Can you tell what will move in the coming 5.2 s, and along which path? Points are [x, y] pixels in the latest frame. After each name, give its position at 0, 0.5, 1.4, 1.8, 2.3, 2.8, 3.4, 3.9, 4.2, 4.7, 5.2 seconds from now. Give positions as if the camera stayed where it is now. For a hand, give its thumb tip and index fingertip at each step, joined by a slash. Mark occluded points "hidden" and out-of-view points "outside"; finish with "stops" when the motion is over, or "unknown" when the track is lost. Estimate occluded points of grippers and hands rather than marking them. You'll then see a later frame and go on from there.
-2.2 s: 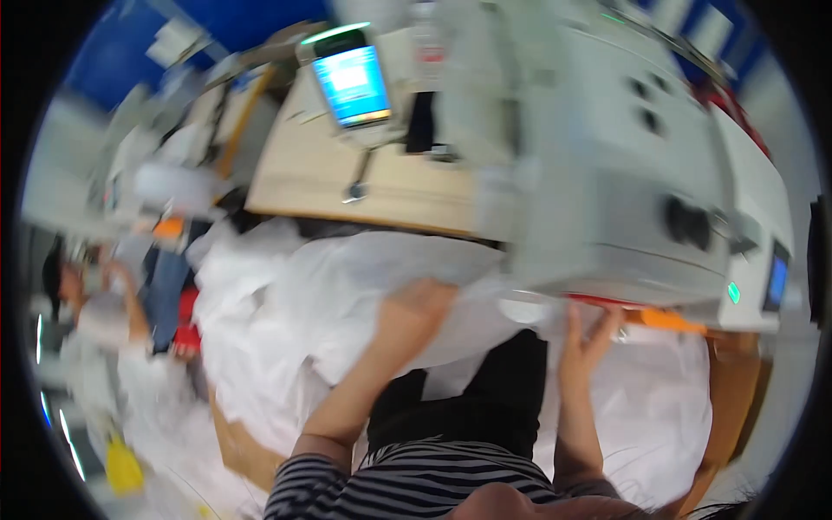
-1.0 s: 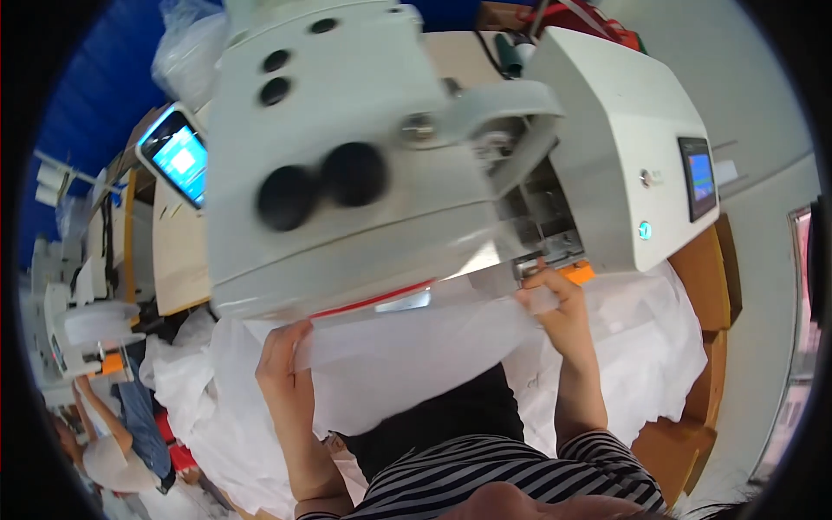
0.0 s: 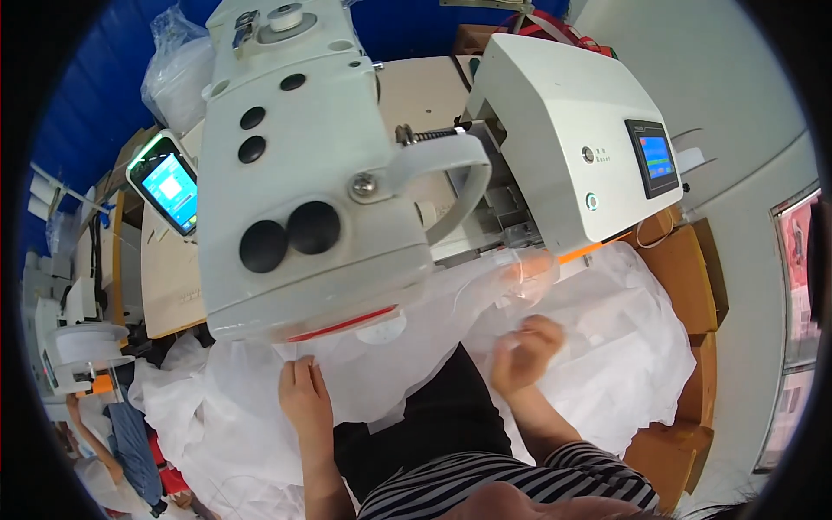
sheer white fabric piece: [397, 351] [357, 357] [414, 323] [310, 366] [323, 382] [332, 351] [429, 300] [367, 328] [357, 347] [391, 329] [499, 334]
sheer white fabric piece: hidden hidden hidden hidden hidden hidden hidden hidden [248, 396] [278, 383] [267, 407]
left hand: [312, 369]/[306, 360] [250, 409]/[244, 395] [301, 332]/[305, 325] [307, 333]/[302, 324] [307, 373]/[303, 369] [259, 381]/[249, 378] [329, 320]/[339, 306] [336, 294]/[328, 285] [189, 359]/[183, 353] [255, 442]/[242, 441] [177, 409]/[168, 414]
right hand: [502, 334]/[514, 332] [438, 280]/[437, 273] [540, 262]/[543, 259] [525, 262]/[539, 255] [470, 253]/[472, 245] [427, 279]/[435, 250] [531, 253]/[535, 249] [526, 226]/[536, 220] [549, 240]/[554, 244] [561, 251]/[567, 261] [482, 338]/[489, 319]

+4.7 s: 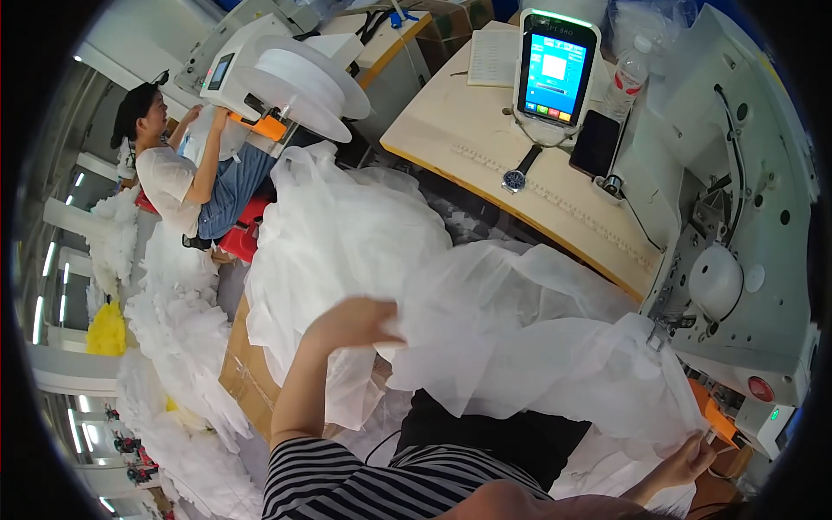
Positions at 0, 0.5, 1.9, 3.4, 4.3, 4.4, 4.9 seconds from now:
sheer white fabric piece: [605, 377] [632, 444] [665, 499] [665, 499] hidden hidden hidden
sheer white fabric piece: [474, 312] [487, 350] [558, 339] [598, 397] [499, 316] [499, 317] [537, 335]
left hand: [396, 331]/[383, 316] [386, 261]/[373, 260] [578, 302]/[587, 296] [549, 309]/[577, 309] [501, 338]/[497, 335] [497, 352]/[493, 351] [441, 268]/[446, 260]
right hand: [702, 435]/[696, 443] [601, 421]/[618, 416] [673, 357]/[663, 361] [683, 429]/[685, 426] [689, 372]/[699, 362] [688, 365]/[694, 356] [673, 369]/[680, 364]

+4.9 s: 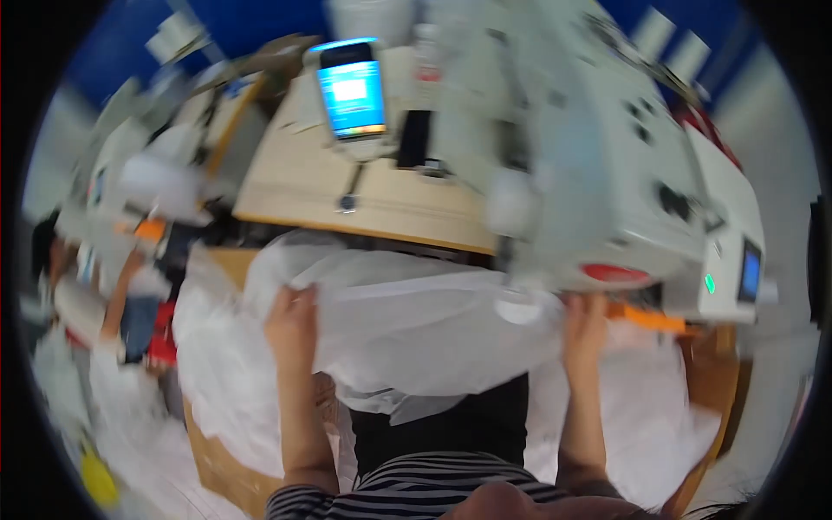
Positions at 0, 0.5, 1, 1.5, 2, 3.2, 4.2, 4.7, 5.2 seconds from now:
sheer white fabric piece: [416, 325] [552, 305] [628, 291] [621, 316] [537, 317] [554, 316] [440, 303] [530, 319] [638, 410]
sheer white fabric piece: hidden hidden hidden hidden hidden hidden [221, 336] [326, 320] [349, 325]
left hand: [314, 298]/[315, 290] [344, 251]/[353, 240] [419, 277]/[429, 267] [432, 280]/[431, 266] [397, 292]/[403, 285] [460, 286]/[464, 276] [243, 366]/[240, 363] [273, 343]/[269, 334] [264, 368]/[266, 366]
right hand: [578, 301]/[584, 294] [576, 324]/[582, 315] [623, 324]/[625, 321] [644, 329]/[648, 330] [580, 290]/[586, 289] [636, 322]/[646, 317] [686, 305]/[682, 303] [588, 346]/[595, 335] [593, 376]/[599, 352]

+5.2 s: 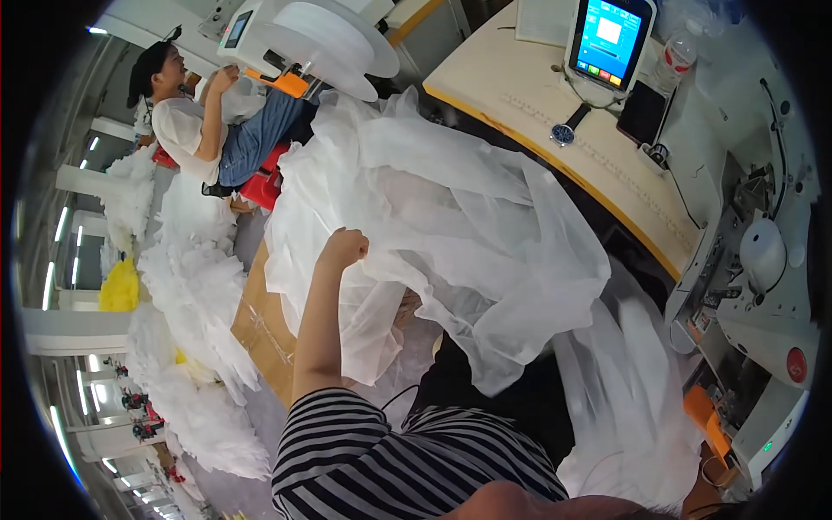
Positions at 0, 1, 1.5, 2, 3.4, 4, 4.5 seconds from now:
sheer white fabric piece: [474, 247] [619, 333] [613, 294] [556, 270] [642, 348] [630, 342] [617, 321]
left hand: [362, 249]/[366, 247] [611, 371]/[622, 350] [619, 253]/[624, 249] [591, 256]/[597, 250] [627, 270]/[631, 272] [605, 254]/[609, 253] [535, 222]/[550, 208]
right hand: [650, 424]/[668, 406] [662, 387]/[674, 372] [699, 337]/[703, 336] [706, 333]/[713, 328] [721, 399]/[726, 403] [621, 459]/[639, 452] [695, 347]/[703, 345]

